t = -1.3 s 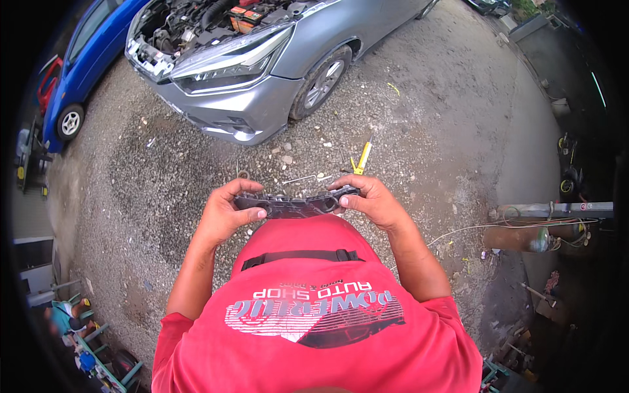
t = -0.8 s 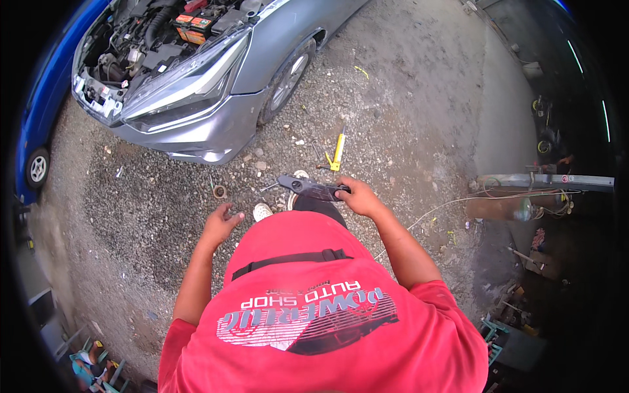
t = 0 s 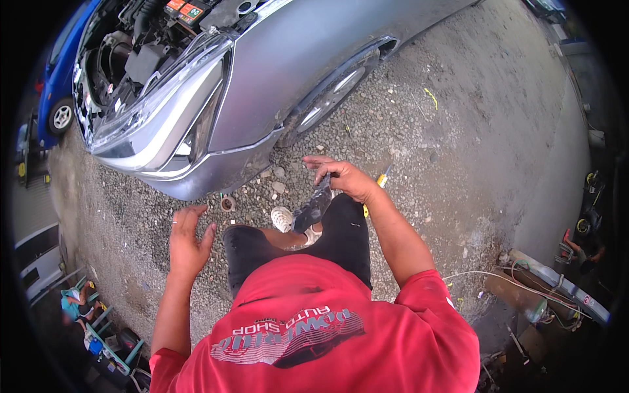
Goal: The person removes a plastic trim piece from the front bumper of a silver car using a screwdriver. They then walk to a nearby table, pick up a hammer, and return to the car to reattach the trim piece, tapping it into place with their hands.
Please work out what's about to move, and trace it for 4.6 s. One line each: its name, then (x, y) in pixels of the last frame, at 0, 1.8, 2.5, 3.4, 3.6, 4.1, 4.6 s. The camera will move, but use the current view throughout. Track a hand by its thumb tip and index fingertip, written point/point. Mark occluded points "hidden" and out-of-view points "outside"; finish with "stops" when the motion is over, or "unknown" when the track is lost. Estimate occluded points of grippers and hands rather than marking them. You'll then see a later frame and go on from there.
black plastic bumper bracket: (314, 206) (234, 160) (232, 163) (232, 162) (231, 164) (236, 166) (243, 164)
left hand: (211, 229)/(204, 209) (216, 184)/(195, 158) (215, 182)/(201, 170) (214, 179)/(202, 171) (213, 178)/(202, 172) (224, 183)/(217, 165) (226, 178)/(222, 169)
right hand: (330, 189)/(316, 184) (268, 149)/(260, 143) (267, 163)/(256, 152) (266, 161)/(254, 151) (264, 163)/(254, 153) (261, 168)/(255, 157) (265, 164)/(263, 151)

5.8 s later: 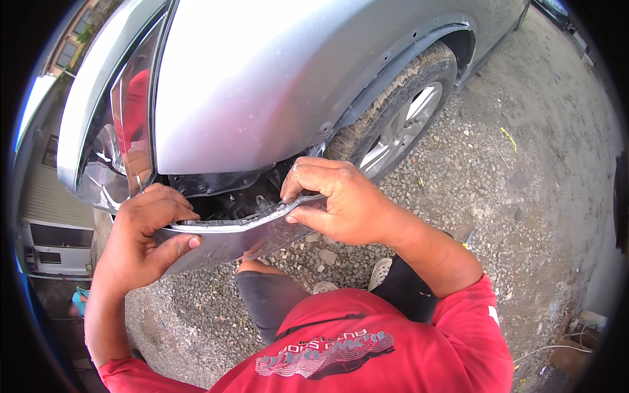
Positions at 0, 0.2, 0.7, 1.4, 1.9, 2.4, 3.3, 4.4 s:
black plastic bumper bracket: (241, 221) (242, 224) (242, 225) (233, 218) (225, 202) (227, 187) (227, 187) hidden
silver front bumper: (234, 246) (236, 247) (237, 248) (236, 242) (232, 230) (238, 218) (237, 226) (252, 218)
left hand: (200, 245)/(190, 219) (208, 245)/(201, 221) (207, 245)/(201, 221) (190, 238)/(183, 219) (173, 234)/(155, 202) (176, 240)/(158, 224) (235, 224)/(216, 224) (233, 218)/(208, 219)
right hand: (296, 217)/(297, 201) (296, 221)/(294, 206) (279, 231)/(278, 211) (286, 221)/(285, 202) (294, 202)/(289, 189) (300, 193)/(324, 159) (302, 187)/(339, 153) (251, 296)/(260, 281)

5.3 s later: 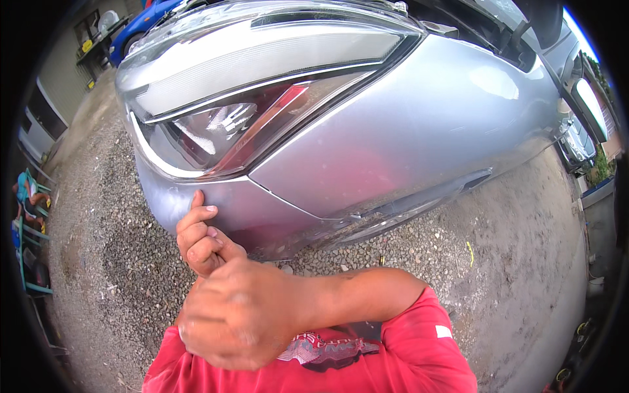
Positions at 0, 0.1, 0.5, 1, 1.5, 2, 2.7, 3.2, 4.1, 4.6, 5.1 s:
silver front bumper: (251, 216) (234, 197) (218, 191) (290, 224) (290, 224) (290, 224) (285, 227) (295, 228) (304, 229) (259, 232) (233, 225)
black plastic wheel arch liner: (413, 203) (413, 203) (413, 203) (413, 203) (413, 203) (413, 203) (413, 203) (411, 195) (406, 191) (322, 165) (263, 165)
left hand: (219, 222)/(212, 232) (222, 225)/(215, 233) (198, 221)/(167, 213) (213, 221)/(184, 216) (280, 159)/(265, 127) (235, 192)/(112, 119) (231, 194)/(112, 122) (217, 192)/(117, 110) (202, 178)/(124, 101) (173, 165)/(117, 98) (178, 160)/(122, 96)
right hand: (201, 299)/(206, 291) (209, 274)/(217, 265) (205, 258)/(222, 254) (261, 279)/(277, 273) (316, 261)/(324, 236) (323, 257)/(352, 221) (314, 241)/(320, 225) (328, 229)/(324, 224) (347, 213)/(346, 219) (299, 260)/(295, 244) (283, 258)/(281, 250)

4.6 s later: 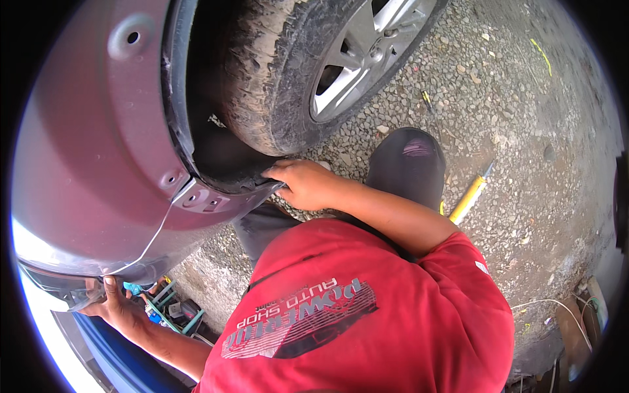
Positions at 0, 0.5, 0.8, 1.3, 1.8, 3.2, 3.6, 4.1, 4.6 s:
silver front bumper: (185, 236) (183, 230) (179, 231) (174, 232) (171, 235) (173, 242) (177, 245) (177, 246) (177, 239)
black plastic wheel arch liner: (182, 108) (194, 122) (187, 130) (179, 131) (164, 141) (185, 111) stops
left hand: (107, 272)/(74, 285) (104, 271)/(73, 282) (103, 273)/(73, 281) (102, 274)/(74, 281) (90, 277)/(80, 275) (103, 268)/(71, 277) (106, 263)/(72, 281) (106, 266)/(69, 281) (105, 269)/(70, 282)
right hand: (281, 191)/(269, 173) (299, 169)/(296, 158) (292, 164)/(288, 157) (278, 178)/(278, 166) (257, 206)/(254, 184) (225, 212)/(197, 175) (226, 204)/(197, 168) (226, 207)/(208, 175) (238, 217)/(224, 189)

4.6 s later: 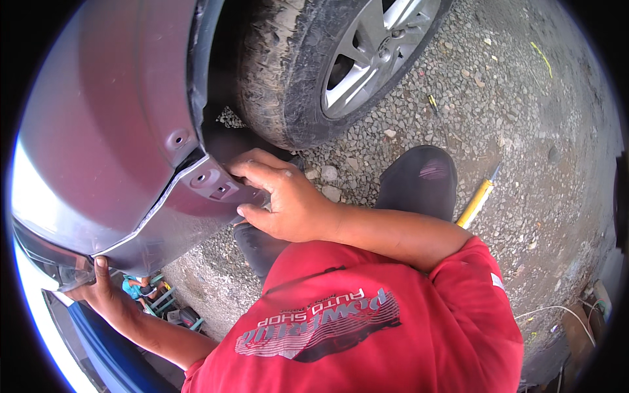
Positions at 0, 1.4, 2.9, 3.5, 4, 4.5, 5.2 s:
silver front bumper: (177, 226) (172, 225) (176, 235) (172, 238) (170, 235) (161, 246) (159, 235)
left hand: (98, 254)/(62, 265) (85, 269)/(65, 276) (108, 256)/(71, 276) (113, 254)/(69, 276) (116, 242)/(69, 281) (111, 251)/(73, 281) (120, 228)/(67, 281)
right hand: (244, 206)/(231, 175) (240, 202)/(240, 174) (201, 195)/(202, 153) (192, 193)/(198, 172) (239, 326)/(247, 310) (200, 348)/(195, 337) (200, 316)/(192, 310)

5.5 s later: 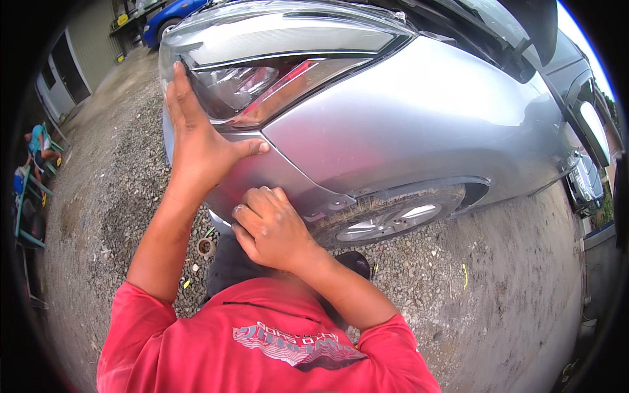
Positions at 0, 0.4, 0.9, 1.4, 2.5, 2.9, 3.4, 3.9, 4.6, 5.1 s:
silver front bumper: (251, 177) (240, 190) (260, 196) (275, 185) (274, 198) (274, 198) (274, 198) (292, 196) (304, 201) (304, 201)
left hand: (259, 145)/(175, 63) (260, 138)/(174, 61) (255, 140)/(169, 63) (251, 145)/(166, 68) (241, 138)/(171, 61) (236, 132)/(174, 55) (207, 119)/(163, 52) (206, 116)/(161, 49) (199, 115)/(157, 50) (207, 112)/(168, 48)
right hand: (239, 228)/(242, 217) (252, 230)/(266, 181) (215, 335)/(230, 315) (215, 217)/(233, 216) (293, 255)/(299, 256) (297, 252)/(300, 251) (319, 228)/(326, 214) (327, 203)/(333, 192) (352, 188)/(351, 190) (342, 202)/(351, 194)

